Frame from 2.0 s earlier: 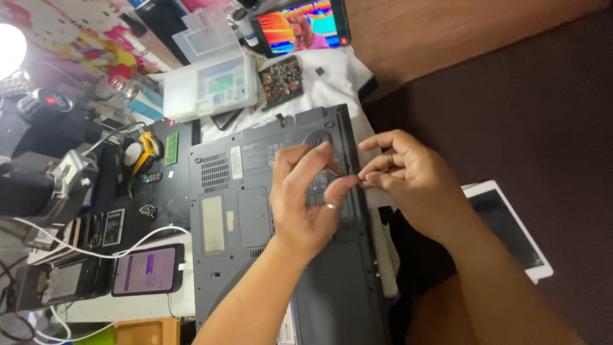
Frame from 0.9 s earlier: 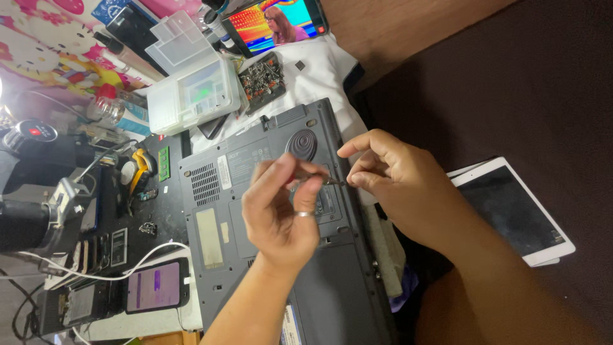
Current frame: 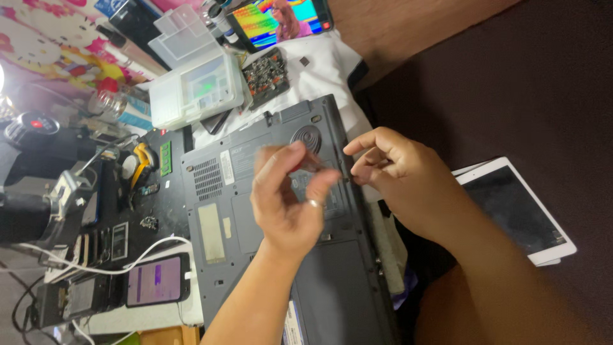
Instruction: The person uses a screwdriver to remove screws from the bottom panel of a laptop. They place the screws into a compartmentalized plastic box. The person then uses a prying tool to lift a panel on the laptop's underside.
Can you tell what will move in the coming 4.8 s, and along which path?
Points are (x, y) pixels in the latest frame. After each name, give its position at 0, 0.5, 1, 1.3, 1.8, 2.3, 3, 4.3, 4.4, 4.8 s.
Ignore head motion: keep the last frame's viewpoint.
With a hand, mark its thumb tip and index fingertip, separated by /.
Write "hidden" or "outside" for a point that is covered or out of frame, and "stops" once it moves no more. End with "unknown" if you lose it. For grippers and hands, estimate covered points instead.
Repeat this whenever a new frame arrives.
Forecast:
red-capped metal precision screwdriver: (317, 167) (316, 175) (327, 177) (321, 173) (317, 182) (321, 191) (335, 185) hidden hidden (224, 165)
left hand: (334, 175)/(294, 149) (325, 173)/(298, 149) (332, 179)/(314, 157) (329, 172)/(309, 156) (317, 175)/(305, 158) (312, 189)/(305, 157) (315, 200)/(309, 167) (329, 202)/(320, 179) (324, 198)/(312, 180) (232, 158)/(197, 135)
right hand: (360, 172)/(351, 156) (355, 169)/(346, 153) (351, 172)/(342, 156) (350, 184)/(340, 170) (344, 187)/(340, 175) (341, 186)/(339, 178) (350, 182)/(345, 174) (357, 171)/(380, 178) (357, 174)/(376, 178) (349, 128)/(354, 126)

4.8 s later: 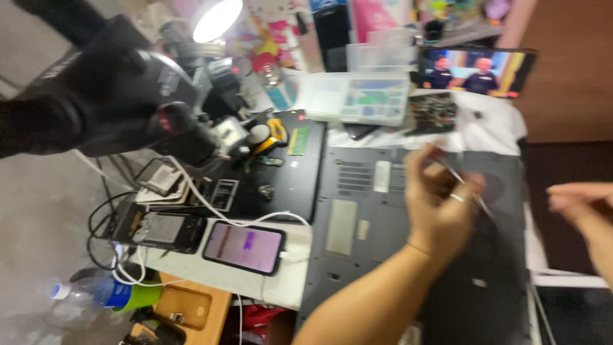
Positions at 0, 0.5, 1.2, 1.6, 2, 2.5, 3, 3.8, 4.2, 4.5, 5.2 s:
red-capped metal precision screwdriver: (462, 182) (444, 177) (448, 172) (462, 175) (477, 179) (464, 229) (483, 297) (577, 316) (595, 294) (609, 305) (581, 293)
left hand: (477, 180)/(446, 147) (455, 176)/(447, 158) (462, 178)/(452, 158) (461, 176)/(447, 166) (493, 185)/(481, 166) (479, 222)/(448, 182) (487, 295)/(451, 255) (566, 313)/(584, 302) (579, 296)/(606, 278) (592, 303)/outside (567, 296)/(573, 278)
right hand: (549, 195)/(547, 195) (389, 113)/(391, 105) (381, 111)/(385, 104) (415, 168)/(417, 165) (533, 256)/(528, 250) (566, 296)/(560, 283) (589, 311)/(579, 296) (579, 296)/(568, 289) (579, 291)/(568, 284) (590, 290)/(582, 281) (572, 298)/(595, 257)

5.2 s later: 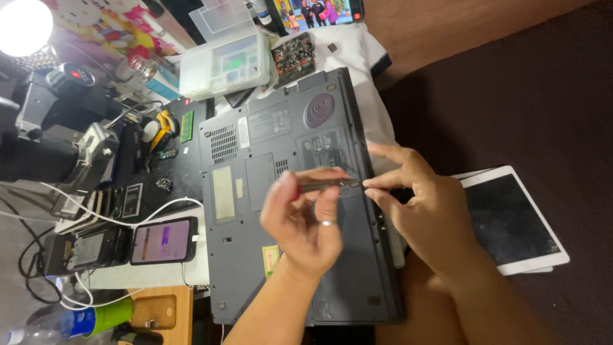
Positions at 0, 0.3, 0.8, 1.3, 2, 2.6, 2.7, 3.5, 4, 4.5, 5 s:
red-capped metal precision screwdriver: (324, 185) (334, 188) (347, 186) (349, 184) (343, 181) (344, 181) (342, 179) (330, 171) (344, 181) (334, 179) (337, 179)
left hand: (333, 192)/(289, 174) (343, 194)/(311, 172) (356, 185)/(334, 169) (358, 186)/(336, 166) (354, 184)/(338, 163) (351, 178)/(338, 157) (349, 184)/(338, 163) (343, 172)/(323, 150) (347, 179)/(339, 162) (346, 181)/(328, 161) (340, 173)/(329, 153)
right hand: (369, 191)/(376, 148) (363, 189)/(373, 137) (367, 191)/(370, 148) (372, 194)/(370, 161) (378, 195)/(378, 156) (373, 191)/(374, 159) (372, 189)/(372, 156) (369, 188)/(370, 161) (370, 189)/(371, 161) (377, 186)/(381, 148) (376, 188)/(382, 148)

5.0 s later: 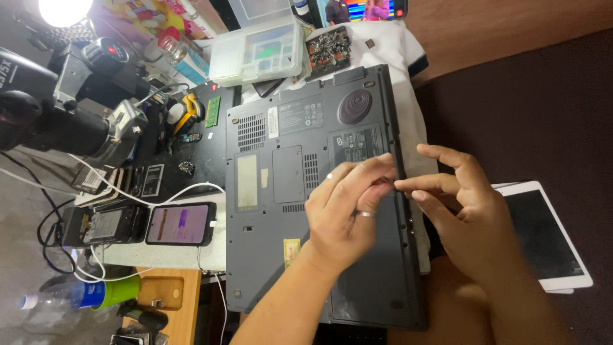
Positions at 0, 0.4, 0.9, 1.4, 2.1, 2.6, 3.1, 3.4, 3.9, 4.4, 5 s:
red-capped metal precision screwdriver: (386, 179) (388, 183) (379, 181) (387, 184) (376, 186) (322, 162) (297, 158) (284, 152) (279, 152) (279, 152) (284, 152)
left hand: (387, 173)/(382, 151) (392, 179)/(388, 159) (387, 178)/(378, 161) (392, 182)/(385, 167) (375, 185)/(365, 171) (320, 153)/(293, 119) (294, 149)/(273, 130) (285, 149)/(269, 131) (280, 147)/(263, 128) (280, 145)/(265, 127) (286, 148)/(271, 130)
right hand: (416, 193)/(426, 151) (412, 194)/(417, 158) (403, 199)/(399, 179) (399, 192)/(395, 184) (397, 196)/(394, 183) (418, 138)/(422, 145) (256, 60)/(262, 56) (267, 56)/(271, 59) (268, 56)/(271, 55) (270, 56)/(274, 62) (267, 50)/(275, 52)

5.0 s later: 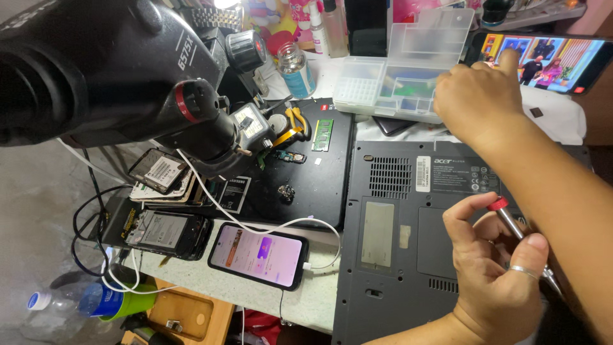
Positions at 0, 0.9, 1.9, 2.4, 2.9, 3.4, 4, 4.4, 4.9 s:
red-capped metal precision screwdriver: (526, 242) (549, 264) outside outside outside outside outside outside outside
left hand: (539, 242)/(493, 204) (557, 258)/(512, 210) outside outside outside outside outside outside outside
right hand: (447, 93)/(450, 97) outside outside outside outside outside outside outside outside

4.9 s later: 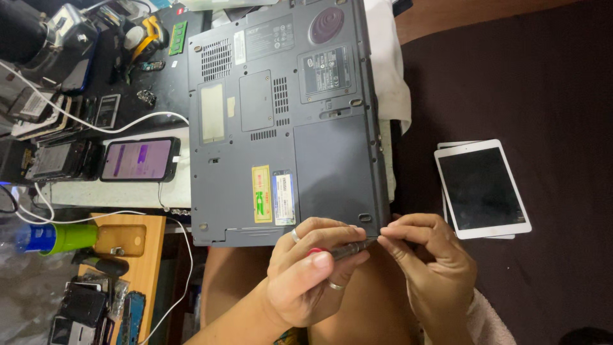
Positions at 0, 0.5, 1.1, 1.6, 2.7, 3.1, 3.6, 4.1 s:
red-capped metal precision screwdriver: (343, 250) (351, 248) (360, 242) (355, 248) (365, 242) (368, 247) (375, 245) (386, 263)
left hand: (369, 251)/(332, 246) (369, 247)/(346, 248) (368, 269)/(365, 250) (344, 266)/(364, 231) (375, 267)/(367, 224) (393, 269)/(385, 219) (378, 272)/(370, 229) (391, 258)/(389, 238)
right hand: (382, 236)/(386, 231) (383, 239)/(385, 230) (382, 240)/(383, 228) (385, 239)/(381, 230) (386, 242)/(384, 233) (384, 242)/(385, 231) (385, 243)/(386, 232) (382, 251)/(386, 234)

